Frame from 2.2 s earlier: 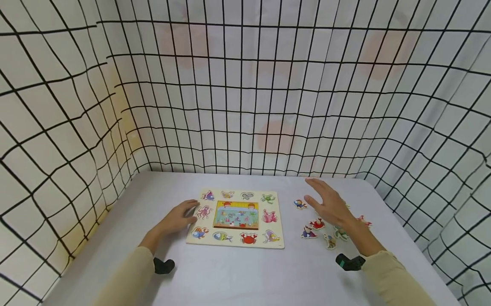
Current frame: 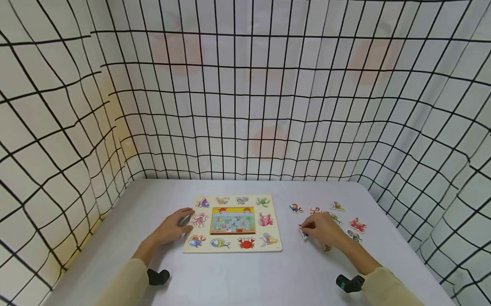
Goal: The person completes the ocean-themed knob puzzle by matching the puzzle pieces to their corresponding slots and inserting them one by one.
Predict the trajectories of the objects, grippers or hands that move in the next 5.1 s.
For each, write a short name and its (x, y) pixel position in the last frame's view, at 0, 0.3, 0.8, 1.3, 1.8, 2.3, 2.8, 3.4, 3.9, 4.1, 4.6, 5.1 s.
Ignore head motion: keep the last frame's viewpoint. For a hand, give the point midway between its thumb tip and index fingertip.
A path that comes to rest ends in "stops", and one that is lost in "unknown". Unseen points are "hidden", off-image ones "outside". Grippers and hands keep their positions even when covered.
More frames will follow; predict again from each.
purple and blue fish puzzle piece: (304, 233) (300, 217) (292, 207) (276, 199) (263, 197) (250, 194) (241, 194) (222, 197) (206, 203) (202, 203) stops
right hand: (304, 229) (304, 217) (297, 207) (280, 199) (268, 196) (255, 194) (245, 193) (227, 196) (211, 201) (208, 202) stops

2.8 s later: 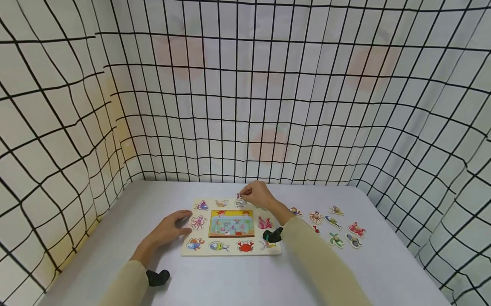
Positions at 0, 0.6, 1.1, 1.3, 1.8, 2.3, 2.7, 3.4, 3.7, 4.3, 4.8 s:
purple and blue fish puzzle piece: (240, 196) (221, 200) (205, 205) stops
right hand: (245, 196) (226, 198) (211, 203) (207, 205) (203, 206) (204, 204) (210, 201) (220, 200) (225, 202) (244, 205) (260, 207)

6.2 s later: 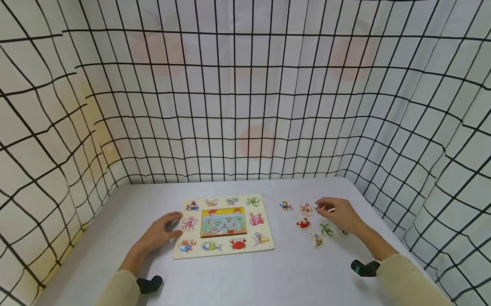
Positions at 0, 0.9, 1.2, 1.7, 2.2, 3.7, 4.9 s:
dark gray sea creature puzzle piece: (344, 231) (344, 230) (345, 229) (340, 224) (323, 213) (277, 200) (243, 198)
right hand: (319, 207) (344, 228) (343, 229) (341, 222) (326, 212) (280, 199) (246, 197)

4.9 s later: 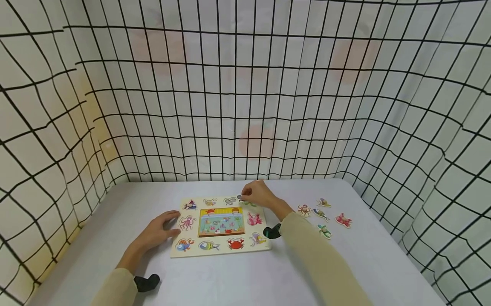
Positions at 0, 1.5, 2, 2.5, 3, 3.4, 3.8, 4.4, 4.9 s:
dark gray sea creature puzzle piece: (242, 198) (229, 202) stops
right hand: (245, 197) (231, 201) (233, 199) (239, 197) (245, 195) (250, 193) (258, 195) (270, 199) (284, 201)

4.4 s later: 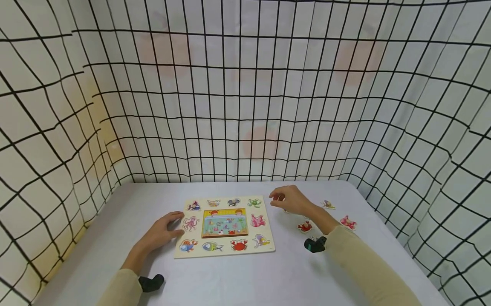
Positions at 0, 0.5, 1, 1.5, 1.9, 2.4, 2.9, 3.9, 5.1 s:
tan sea creature puzzle piece: (318, 243) (318, 243) (318, 243) (318, 243) (319, 243) (319, 243) (311, 233) (287, 207) (250, 200)
right hand: (274, 201) (287, 202) (302, 209) (313, 233) (320, 243) (320, 244) (315, 232) (292, 209) (254, 200)

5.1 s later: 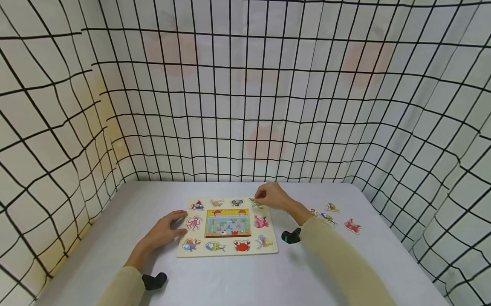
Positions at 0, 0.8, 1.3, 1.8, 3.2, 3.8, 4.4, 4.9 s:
tan sea creature puzzle piece: (254, 201) (234, 198) (222, 198) (216, 202) stops
right hand: (258, 200) (238, 198) (227, 197) (219, 201) (218, 202) (229, 198) (239, 195) (255, 195)

